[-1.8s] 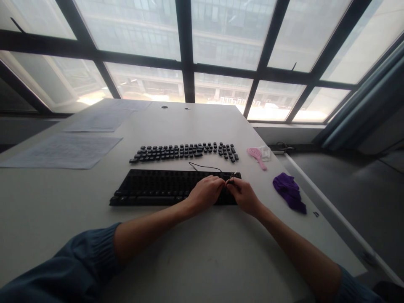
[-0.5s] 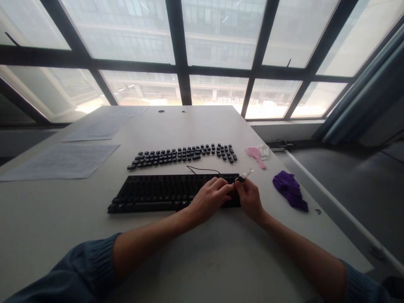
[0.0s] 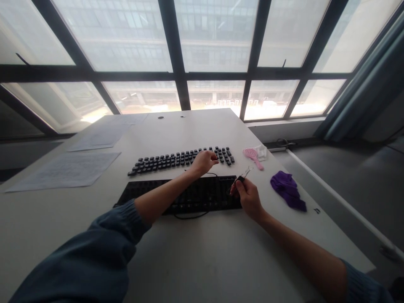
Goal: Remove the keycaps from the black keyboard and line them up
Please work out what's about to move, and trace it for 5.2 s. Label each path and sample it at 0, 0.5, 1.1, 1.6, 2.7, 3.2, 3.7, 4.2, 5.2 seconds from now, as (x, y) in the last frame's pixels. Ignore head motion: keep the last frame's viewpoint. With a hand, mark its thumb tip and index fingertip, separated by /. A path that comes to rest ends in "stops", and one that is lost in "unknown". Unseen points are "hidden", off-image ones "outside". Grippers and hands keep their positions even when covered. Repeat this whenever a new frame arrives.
wire keycap puller: (243, 177) (243, 177) (243, 179) (241, 178) (243, 177) (242, 177) (243, 177) (242, 178) (213, 180)
left hand: (219, 162)/(218, 162) (220, 162)/(219, 160) (227, 202)/(225, 199) (231, 209)/(231, 206) (221, 165)/(223, 161) (223, 165)/(224, 165) (218, 157)/(218, 158) (192, 183)/(197, 181) (203, 213)/(202, 205)
right hand: (237, 180)/(234, 188) (237, 181)/(235, 189) (237, 183)/(235, 191) (236, 181)/(234, 190) (236, 180)/(235, 189) (237, 180)/(235, 189) (237, 181)/(235, 190) (236, 181)/(234, 190) (206, 185)/(207, 194)

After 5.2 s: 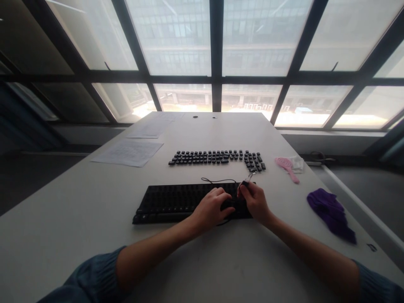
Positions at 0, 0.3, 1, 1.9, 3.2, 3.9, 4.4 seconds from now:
wire keycap puller: (247, 181) (241, 186) (234, 196) (244, 188) (243, 182) (245, 183) (238, 194)
left hand: (233, 211)/(233, 203) (233, 211)/(234, 202) (233, 210)/(232, 207) (232, 206)/(234, 199) (237, 167)/(239, 164) (225, 186)/(229, 185) (228, 220)/(228, 209)
right hand: (241, 185)/(240, 193) (236, 194)/(237, 201) (232, 201)/(233, 208) (238, 193)/(237, 198) (239, 188)/(238, 196) (239, 190)/(239, 198) (231, 202)/(232, 208)

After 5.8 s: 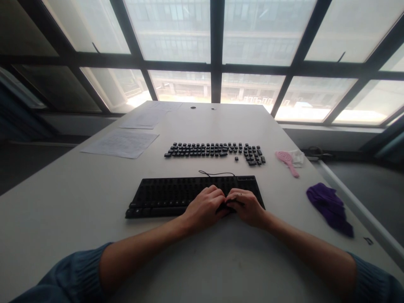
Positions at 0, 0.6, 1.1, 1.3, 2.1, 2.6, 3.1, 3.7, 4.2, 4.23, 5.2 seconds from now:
wire keycap puller: (236, 198) (239, 184) (239, 179) (239, 180) (239, 179) (240, 181) (239, 183) (237, 189) (236, 192) (236, 192) (241, 191)
small black keycap: hidden hidden (228, 167) (232, 160) stops
left hand: (228, 210)/(226, 206) (226, 204)/(227, 196) (230, 173)/(227, 169) (233, 163)/(232, 161) (235, 165)/(233, 162) (226, 179)/(231, 177) (229, 196)/(231, 198) (228, 196)/(231, 198) (225, 199)/(231, 198) (226, 200)/(231, 200) (234, 208)/(233, 205)
right hand: (229, 201)/(227, 206) (232, 190)/(232, 196) (233, 186)/(233, 193) (234, 187)/(234, 194) (235, 187)/(234, 194) (236, 189)/(237, 197) (236, 189)/(238, 198) (233, 196)/(235, 201) (233, 199)/(234, 204) (233, 199)/(234, 205) (238, 196)/(237, 202)

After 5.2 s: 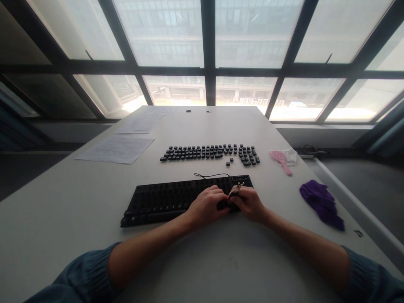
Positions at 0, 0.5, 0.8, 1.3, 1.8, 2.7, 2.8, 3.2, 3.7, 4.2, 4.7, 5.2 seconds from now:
wire keycap puller: (235, 192) (239, 181) (241, 176) (240, 177) (240, 177) (239, 184) (238, 183) (236, 190) (236, 199) (242, 186) (242, 179) (245, 177)
small black keycap: hidden hidden (229, 192) (233, 161) stops
left hand: (229, 208)/(229, 206) (227, 202)/(229, 194) (228, 194)/(228, 189) (236, 165)/(235, 161) (234, 166)/(233, 161) (225, 199)/(231, 200) (225, 200)/(231, 199) (227, 205)/(232, 201) (233, 208)/(232, 207) (234, 206)/(236, 200) (232, 200)/(236, 196) (232, 197)/(235, 193)
right hand: (232, 196)/(231, 203) (234, 187)/(234, 194) (236, 183)/(235, 191) (236, 183)/(235, 191) (235, 184)/(235, 192) (235, 191)/(238, 199) (234, 192)/(238, 199) (233, 198)/(236, 203) (234, 203)/(235, 209) (237, 193)/(238, 199) (238, 186)/(240, 192) (239, 182)/(239, 190)

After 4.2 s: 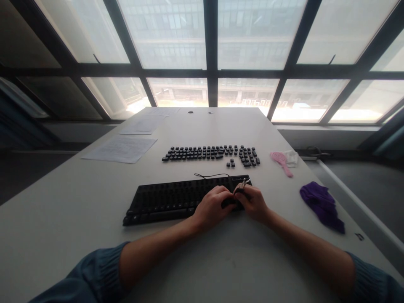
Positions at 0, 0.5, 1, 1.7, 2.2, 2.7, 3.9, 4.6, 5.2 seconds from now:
wire keycap puller: (241, 187) (242, 179) (244, 178) (243, 176) (242, 176) (242, 177) (224, 174) (224, 175) (220, 176)
small black keycap: hidden hidden (232, 193) (239, 160) (237, 163) stops
left hand: (233, 206)/(235, 201) (231, 200)/(235, 196) (231, 197)/(234, 193) (239, 161)/(238, 160) (239, 164)/(237, 162) (220, 160)/(222, 160) (213, 205)/(215, 201) (211, 203)/(214, 200) (209, 177)/(211, 174)
right hand: (236, 193)/(237, 199) (237, 186)/(239, 193) (238, 182)/(238, 191) (238, 182)/(238, 190) (238, 182)/(238, 190) (237, 183)/(237, 191) (219, 179)/(219, 188) stops

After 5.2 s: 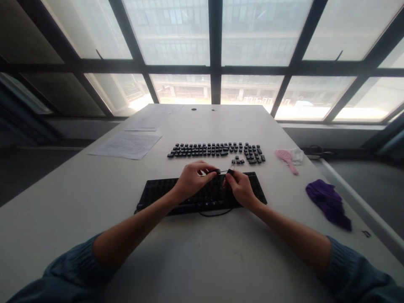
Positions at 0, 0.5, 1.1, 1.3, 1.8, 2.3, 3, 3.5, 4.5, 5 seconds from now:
long black keycap: (215, 172) (224, 157) stops
small black keycap: hidden hidden hidden hidden hidden hidden hidden (214, 162) (228, 161) (228, 162)
left hand: (217, 173)/(218, 170) (225, 158)/(226, 157) (227, 159)/(227, 158) (226, 157)/(226, 155) (212, 186)/(214, 187) (225, 211)/(224, 204) (222, 202)/(224, 200) (217, 167)/(217, 164) (229, 161)/(229, 158) (219, 207)/(217, 200)

